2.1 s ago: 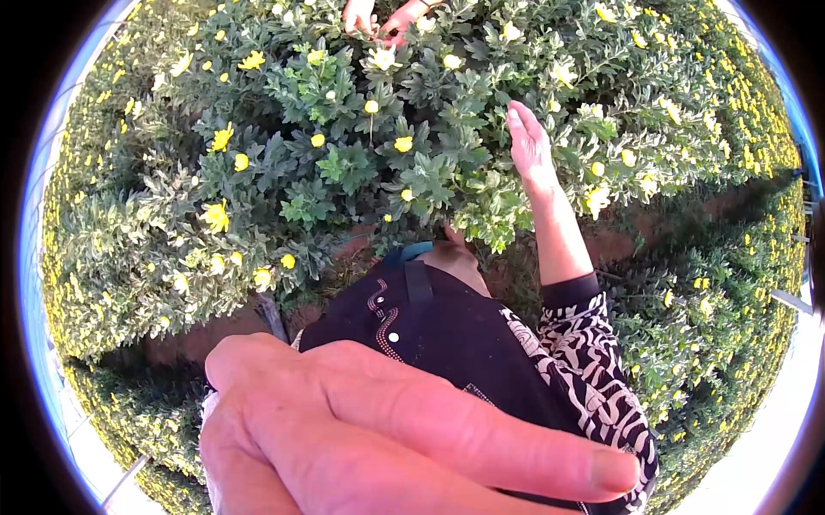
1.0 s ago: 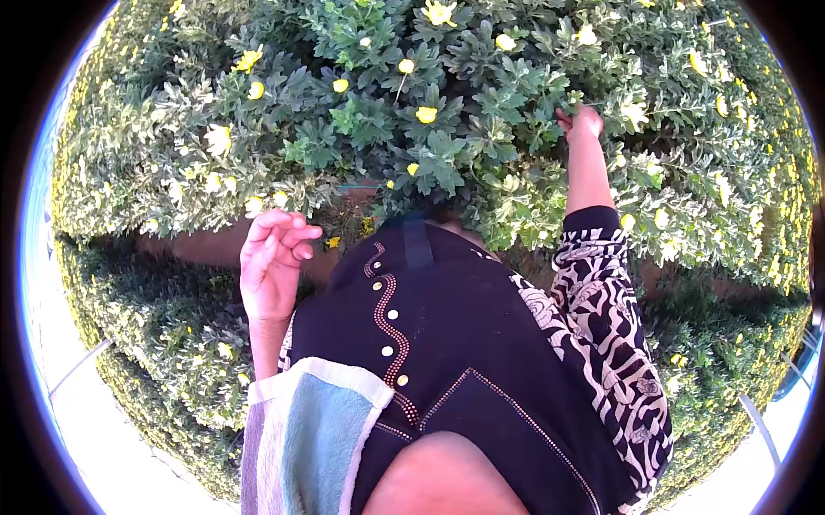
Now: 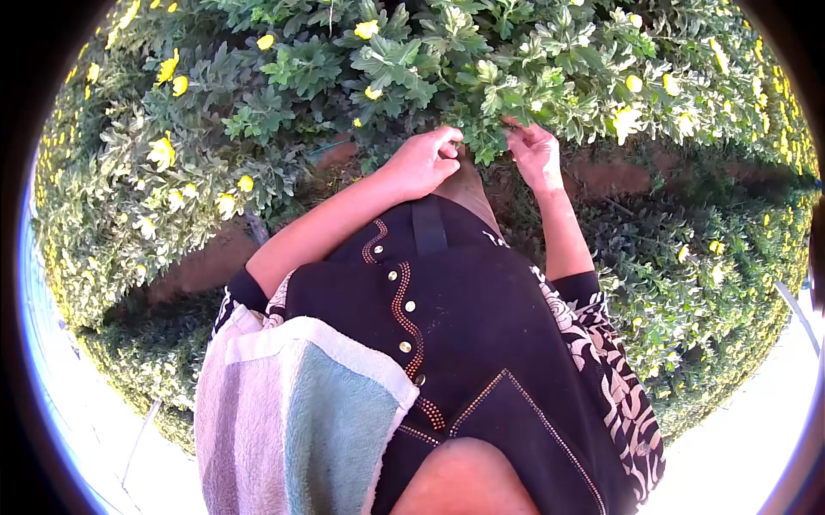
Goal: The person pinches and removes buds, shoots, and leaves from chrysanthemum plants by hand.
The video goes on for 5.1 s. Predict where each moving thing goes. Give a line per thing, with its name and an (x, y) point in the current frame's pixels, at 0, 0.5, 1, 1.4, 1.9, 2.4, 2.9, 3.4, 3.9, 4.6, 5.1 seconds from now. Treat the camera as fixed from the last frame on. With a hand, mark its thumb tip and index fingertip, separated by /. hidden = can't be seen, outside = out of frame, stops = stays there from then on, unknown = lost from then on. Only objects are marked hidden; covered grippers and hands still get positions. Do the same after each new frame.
green leafy sprig: (485, 142) (481, 147) (463, 136) (471, 136) (463, 135) (471, 135) (471, 131) (478, 122) (476, 116) hidden hidden
left hand: (454, 162)/(460, 140) (472, 141)/(476, 126) (440, 127)/(442, 122) (460, 125)/(462, 119) (463, 127)/(460, 118) (467, 129)/(465, 123) (462, 119)/(463, 114) (458, 122)/(461, 115) (462, 127)/(459, 121) (373, 182)/(370, 178) (373, 198)/(369, 184)
right hand: (512, 133)/(509, 118) (487, 142)/(484, 122) (512, 129)/(502, 117) (480, 122)/(477, 114) (478, 117)/(492, 116) (477, 113)/(483, 116) (478, 131)/(485, 121) (501, 115)/(496, 106) (472, 123)/(468, 119) (506, 81)/(502, 55) (420, 157)/(408, 152)

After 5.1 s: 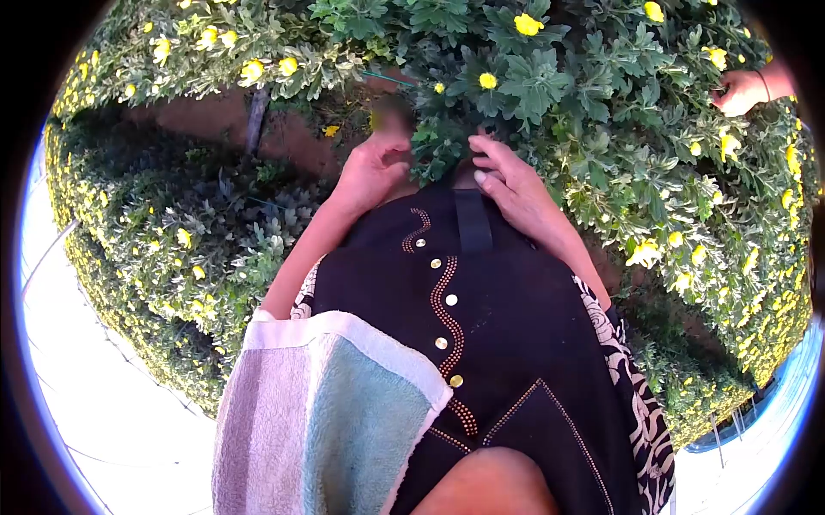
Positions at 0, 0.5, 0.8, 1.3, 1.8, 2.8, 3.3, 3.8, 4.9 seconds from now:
dark green leafy shoot: (438, 154) (416, 149) (412, 152) (421, 149) (422, 141) (438, 132) (449, 130) (470, 138) (437, 88)
left hand: (401, 163)/(406, 147) (424, 150)/(431, 136) (422, 153)/(429, 144) (419, 137)/(425, 133) (421, 122)/(424, 122) (418, 128)/(424, 121) (423, 121)/(427, 125) (403, 133)/(396, 134) (430, 87)/(431, 79)
right hand: (481, 170)/(472, 155) (441, 123)/(444, 121) (461, 121)/(464, 113) (467, 102)/(467, 107) (434, 149)/(433, 135) (452, 125)/(455, 115) (443, 137)/(445, 124) (458, 144)/(460, 137) (441, 96)/(442, 86)

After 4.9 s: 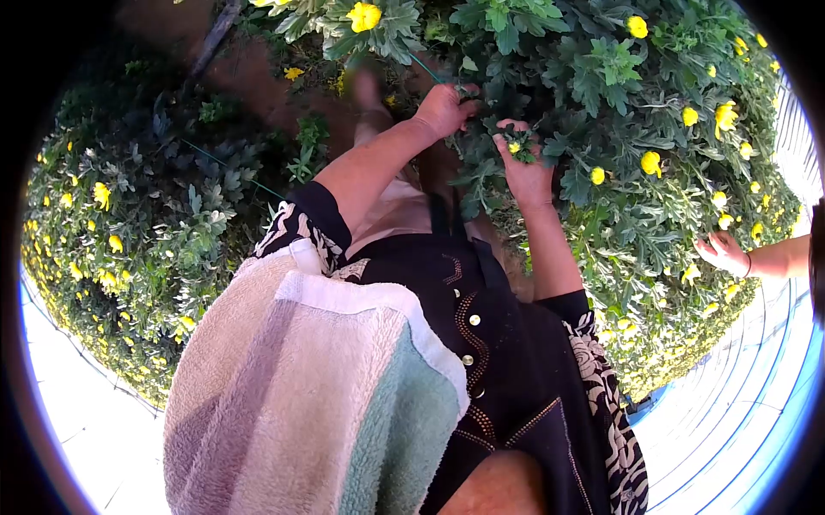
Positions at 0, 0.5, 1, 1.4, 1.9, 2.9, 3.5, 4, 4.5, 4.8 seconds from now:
dark green leafy shoot: (518, 144) (529, 169) (472, 194) hidden hidden hidden hidden hidden hidden hidden
light green shoot tip: (615, 62) (615, 62) (615, 62) (615, 62) (542, 8) (456, 26) outside outside hidden hidden
left hand: (475, 105)/(477, 94) (445, 61)/(432, 62) (346, 108)/(340, 107) (537, 84)/(555, 51) (549, 42)/(551, 46) (465, 39)/(460, 21) outside outside (206, 22)/(223, 7) outside
right hand: (499, 137)/(505, 127) (508, 164)/(511, 153) (488, 192)/(514, 135) (593, 85)/(631, 76) (563, 77)/(587, 67) (527, 70)/(563, 45) (516, 17)/(528, 11) (503, 123)/(532, 98) (659, 71)/(666, 72) (669, 25)/(696, 40)

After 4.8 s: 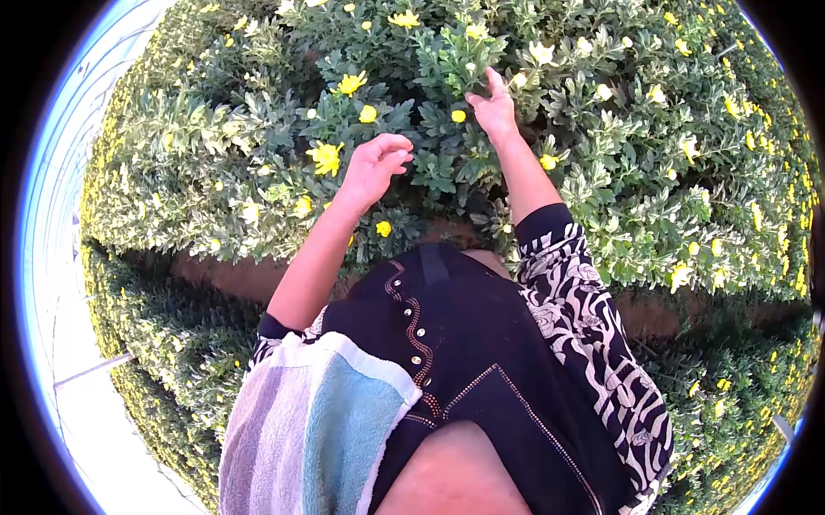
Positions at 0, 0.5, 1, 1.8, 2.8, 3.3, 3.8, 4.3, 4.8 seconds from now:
small bunch of green shoots: hidden hidden (432, 105) (405, 80) (402, 72) (410, 85) (413, 90) (419, 93) (429, 109)
left hand: (404, 153)/(410, 145) (479, 110)/(477, 98) (442, 115)/(439, 112) (437, 90)/(436, 83) (414, 71)/(415, 66) (437, 82)/(427, 75) (443, 92)/(439, 87) (439, 97)/(437, 86) (449, 112)/(450, 100)
right hand: (465, 93)/(482, 72) (484, 116)/(482, 100) (495, 115)/(495, 105) (435, 78)/(459, 65) (439, 88)/(448, 75) (447, 91)/(446, 90) (477, 103)/(476, 104) (456, 94)/(449, 84) (484, 89)/(477, 92)

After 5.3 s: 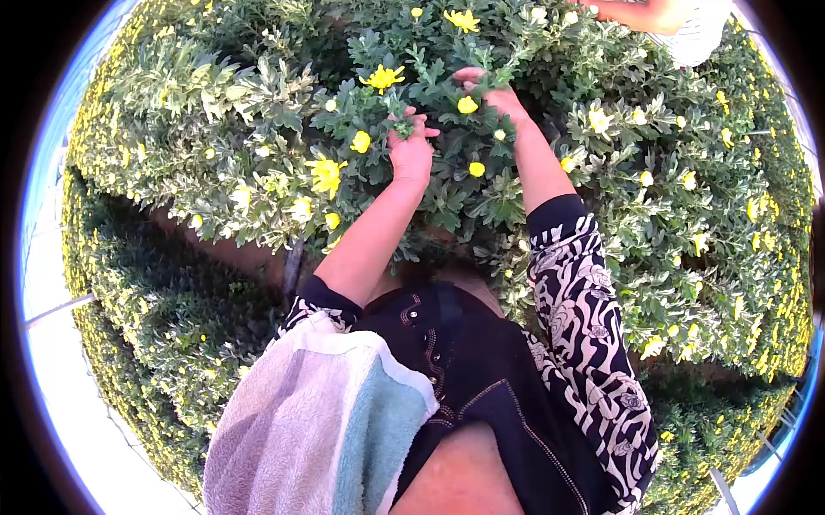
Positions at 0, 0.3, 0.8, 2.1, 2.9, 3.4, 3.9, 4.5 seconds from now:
small bunch of green shoots: (402, 125) (400, 101) (427, 103) hidden hidden hidden hidden hidden
left hand: (422, 117)/(420, 113) (426, 99)/(412, 99) (451, 111)/(447, 105) (285, 204)/(295, 194) (334, 104)/(339, 98) (313, 116)/(318, 110) (310, 119)/(320, 112) (319, 110)/(322, 107)
right hand: (467, 85)/(460, 73) (439, 106)/(440, 91) (470, 91)/(469, 92) (386, 196)/(392, 182) (367, 136)/(367, 132) (376, 112)/(380, 124) (353, 122)/(361, 118) (339, 131)/(348, 119)

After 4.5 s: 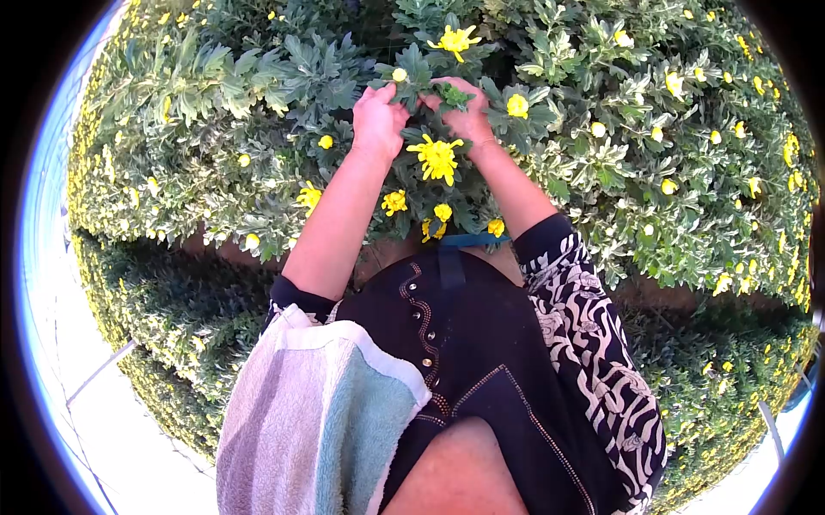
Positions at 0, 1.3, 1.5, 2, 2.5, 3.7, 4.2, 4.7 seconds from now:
small green leafy shoot: (452, 97) hidden hidden (515, 68) (461, 5) (471, 27) (455, 28) (455, 30)
left hand: (388, 84)/(386, 80) (436, 75)/(431, 58) (422, 66)/(429, 65) (430, 72)/(436, 77) (455, 46)/(448, 43) (429, 28)/(430, 24) (427, 25)/(430, 22) (430, 33)/(428, 28)
right hand: (420, 104)/(426, 89) (450, 86)/(451, 75) (468, 80)/(464, 77) (491, 68)/(497, 73) (438, 3)/outside (453, 33)/(463, 33) (437, 32)/(436, 20) (432, 34)/(434, 28)

